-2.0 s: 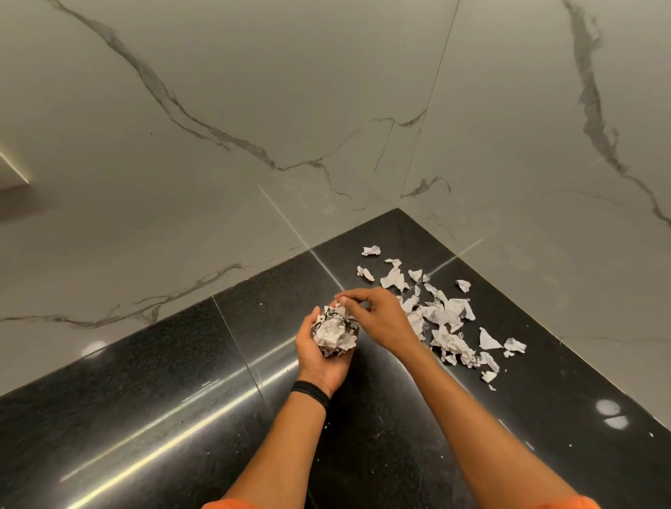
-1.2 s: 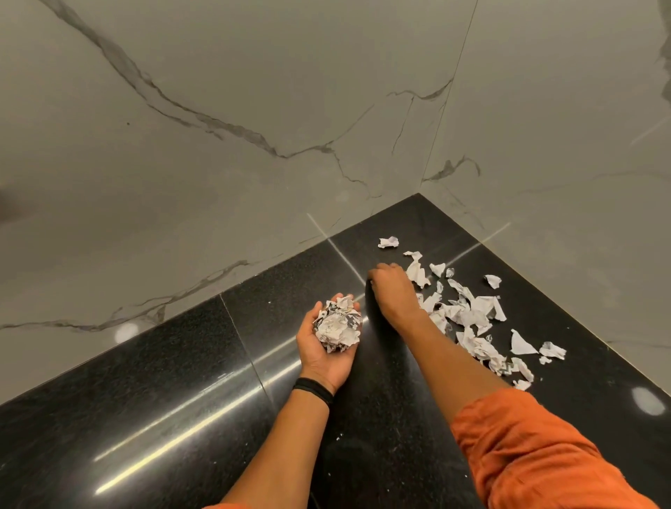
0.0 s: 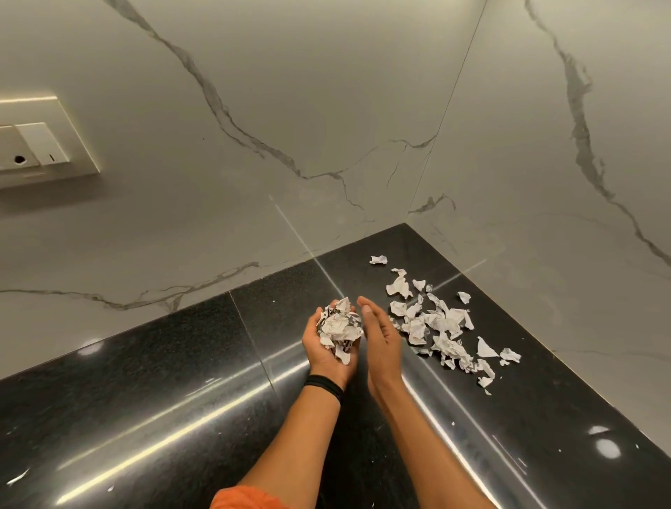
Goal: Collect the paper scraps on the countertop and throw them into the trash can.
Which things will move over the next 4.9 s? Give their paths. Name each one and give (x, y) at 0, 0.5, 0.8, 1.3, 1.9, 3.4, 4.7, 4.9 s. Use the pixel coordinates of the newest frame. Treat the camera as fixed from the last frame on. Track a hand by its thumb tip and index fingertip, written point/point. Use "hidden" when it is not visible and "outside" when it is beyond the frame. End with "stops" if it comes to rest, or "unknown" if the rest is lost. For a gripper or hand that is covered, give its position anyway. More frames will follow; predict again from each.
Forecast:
handful of white paper scraps: (340, 327) (354, 369) (368, 475) outside outside hidden hidden hidden
left hand: (324, 309)/(345, 301) (348, 342)/(367, 336) (362, 444)/(386, 442) outside outside outside (338, 406)/(365, 406) (340, 377)/(365, 375)
right hand: (364, 312)/(360, 302) (372, 346)/(368, 334) (361, 455)/(379, 429) outside outside outside (378, 455)/(375, 438) (383, 401)/(381, 388)

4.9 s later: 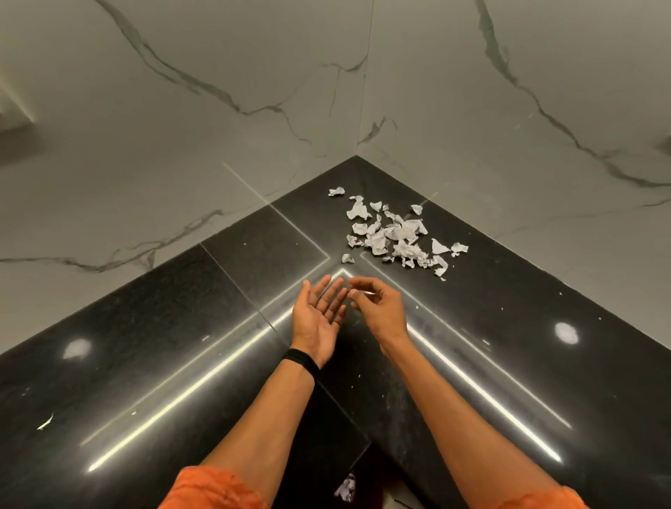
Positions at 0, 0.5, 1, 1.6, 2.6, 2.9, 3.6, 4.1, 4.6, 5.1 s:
handful of white paper scraps: hidden hidden (330, 258) (340, 249) (333, 226) (336, 228) (345, 245) (338, 267) (351, 274) (348, 300)
small white paper scrap: (348, 258) (347, 256) (330, 258) hidden hidden hidden hidden hidden hidden hidden
crumpled white paper scrap: (337, 191) (337, 191) (337, 191) (337, 191) (330, 235) (334, 238) hidden hidden hidden hidden
left hand: (313, 282)/(335, 279) (313, 247)/(329, 247) (321, 244)/(333, 241) (329, 232)/(341, 232) (326, 212)/(339, 210) (329, 215)/(341, 212) (338, 234)/(348, 229) (334, 253)/(344, 251) (347, 261)/(360, 258) (345, 287)/(354, 281)
right hand: (352, 295)/(349, 283) (348, 258)/(344, 253) (352, 235)/(351, 233) (341, 236)/(340, 229) (336, 204)/(335, 208) (352, 198)/(349, 194) (351, 218)/(348, 220) (373, 268)/(369, 260) (355, 274)/(353, 270) (392, 319)/(390, 319)

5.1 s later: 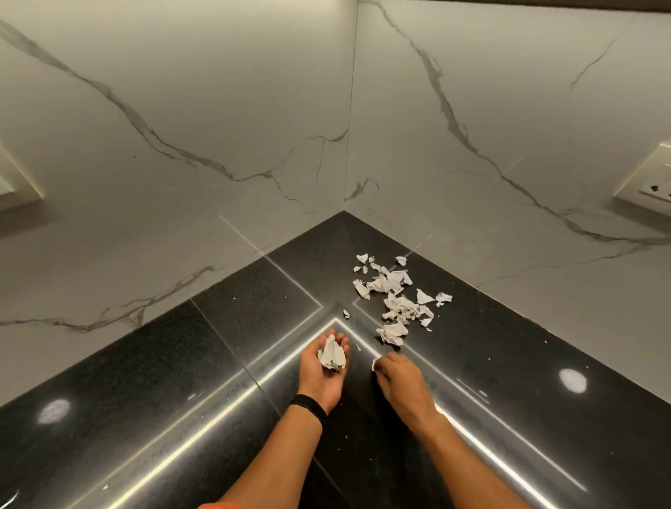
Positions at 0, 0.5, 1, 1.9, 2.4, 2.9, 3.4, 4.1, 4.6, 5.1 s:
handful of white paper scraps: (332, 354) (335, 363) (311, 368) (336, 348) (344, 349) (327, 344) (322, 338) (336, 325) (329, 324) (336, 316)
left hand: (330, 340)/(338, 333) (332, 342)/(343, 342) (309, 352)/(321, 350) (327, 332)/(343, 331) (336, 332)/(347, 332) (321, 325)/(335, 322) (312, 322)/(328, 321) (329, 309)/(341, 309) (321, 309)/(336, 308) (330, 303)/(343, 303)
right hand: (378, 372)/(376, 372) (349, 350)/(343, 348) (360, 347)/(354, 349) (387, 330)/(383, 317) (380, 338)/(380, 332) (336, 323)/(334, 325) (360, 331)/(353, 332) (353, 305)/(351, 298) (363, 321)/(359, 319) (334, 323)/(332, 324)

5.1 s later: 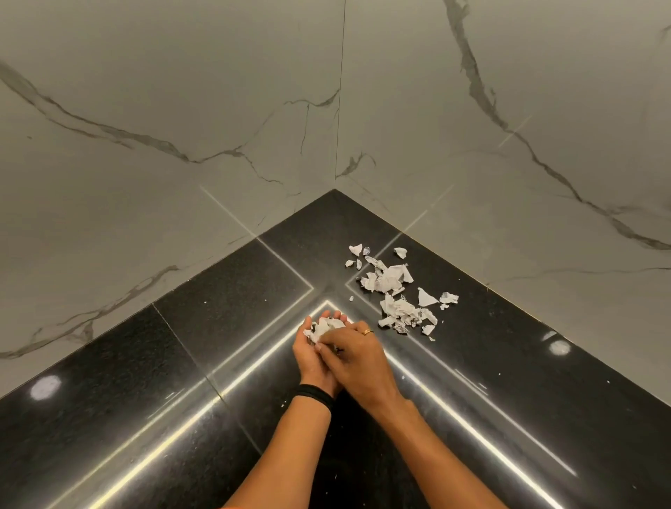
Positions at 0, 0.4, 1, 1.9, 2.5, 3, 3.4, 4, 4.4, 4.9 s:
handful of white paper scraps: (324, 331) (311, 329) (325, 332) (321, 315) (331, 338) (331, 334) (329, 342) (311, 348) (298, 349) (318, 347)
left hand: (317, 316)/(333, 315) (301, 311)/(320, 305) (319, 312)/(336, 310) (313, 297)/(331, 294) (325, 315)/(343, 313) (318, 314)/(335, 308) (313, 321)/(330, 316) (298, 333)/(320, 324) (282, 336)/(304, 326) (304, 326)/(326, 321)
right hand: (320, 347)/(318, 347) (348, 301)/(340, 295) (334, 317)/(329, 304) (352, 290)/(349, 290) (326, 327)/(320, 313) (366, 289)/(361, 280) (375, 328)/(365, 321) (341, 311)/(333, 301) (338, 340)/(332, 336) (311, 343)/(310, 324)

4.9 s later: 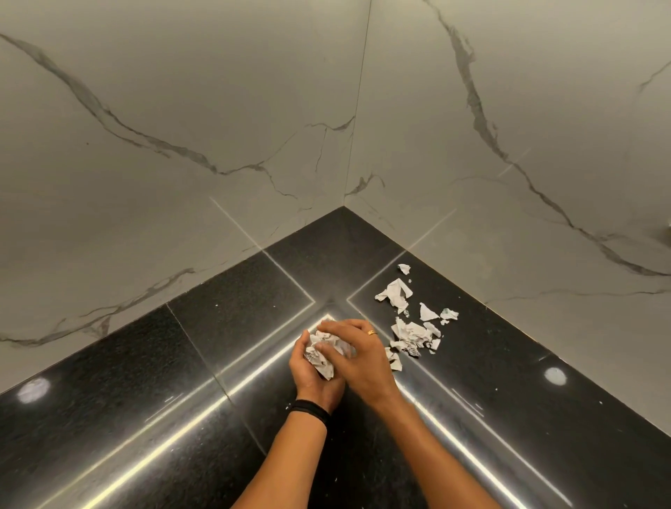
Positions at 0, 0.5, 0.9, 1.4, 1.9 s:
handful of white paper scraps: (324, 353) (323, 339) (322, 339) (325, 355) (329, 382)
left hand: (313, 331)/(333, 328) (311, 323)/(328, 318) (309, 323)/(326, 318) (314, 334)/(335, 330) (316, 356)/(338, 353)
right hand: (321, 345)/(320, 327) (363, 312)/(361, 301) (366, 308)/(362, 303) (333, 348)/(332, 334) (342, 367)/(345, 356)

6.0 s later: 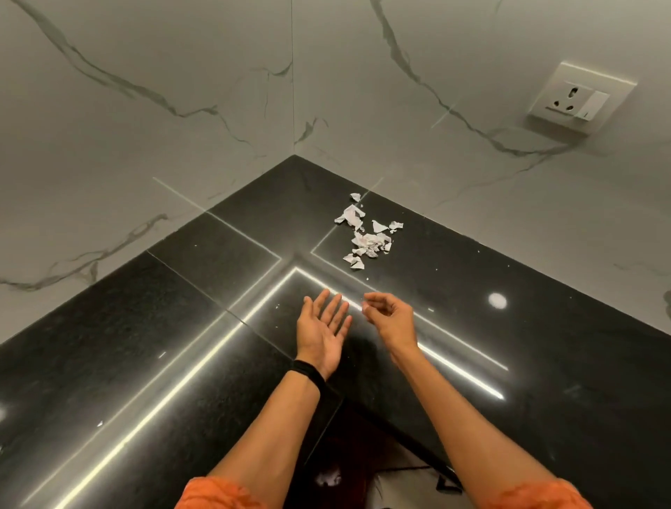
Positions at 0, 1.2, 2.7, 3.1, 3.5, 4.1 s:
handful of white paper scraps: hidden hidden (332, 255) (350, 257) (332, 264) (344, 250)
torn white paper scrap: hidden hidden (361, 255) (359, 259) (357, 264) (344, 246)
left hand: (312, 297)/(332, 291) (329, 253)/(347, 248) (331, 242)/(341, 239) (347, 242)/(358, 240) (330, 249)/(341, 244) (344, 242)/(359, 239)
right hand: (364, 305)/(364, 296) (352, 264)/(349, 258) (372, 268)/(365, 268) (356, 246)/(356, 240) (364, 269)/(361, 262) (349, 255)/(344, 248)

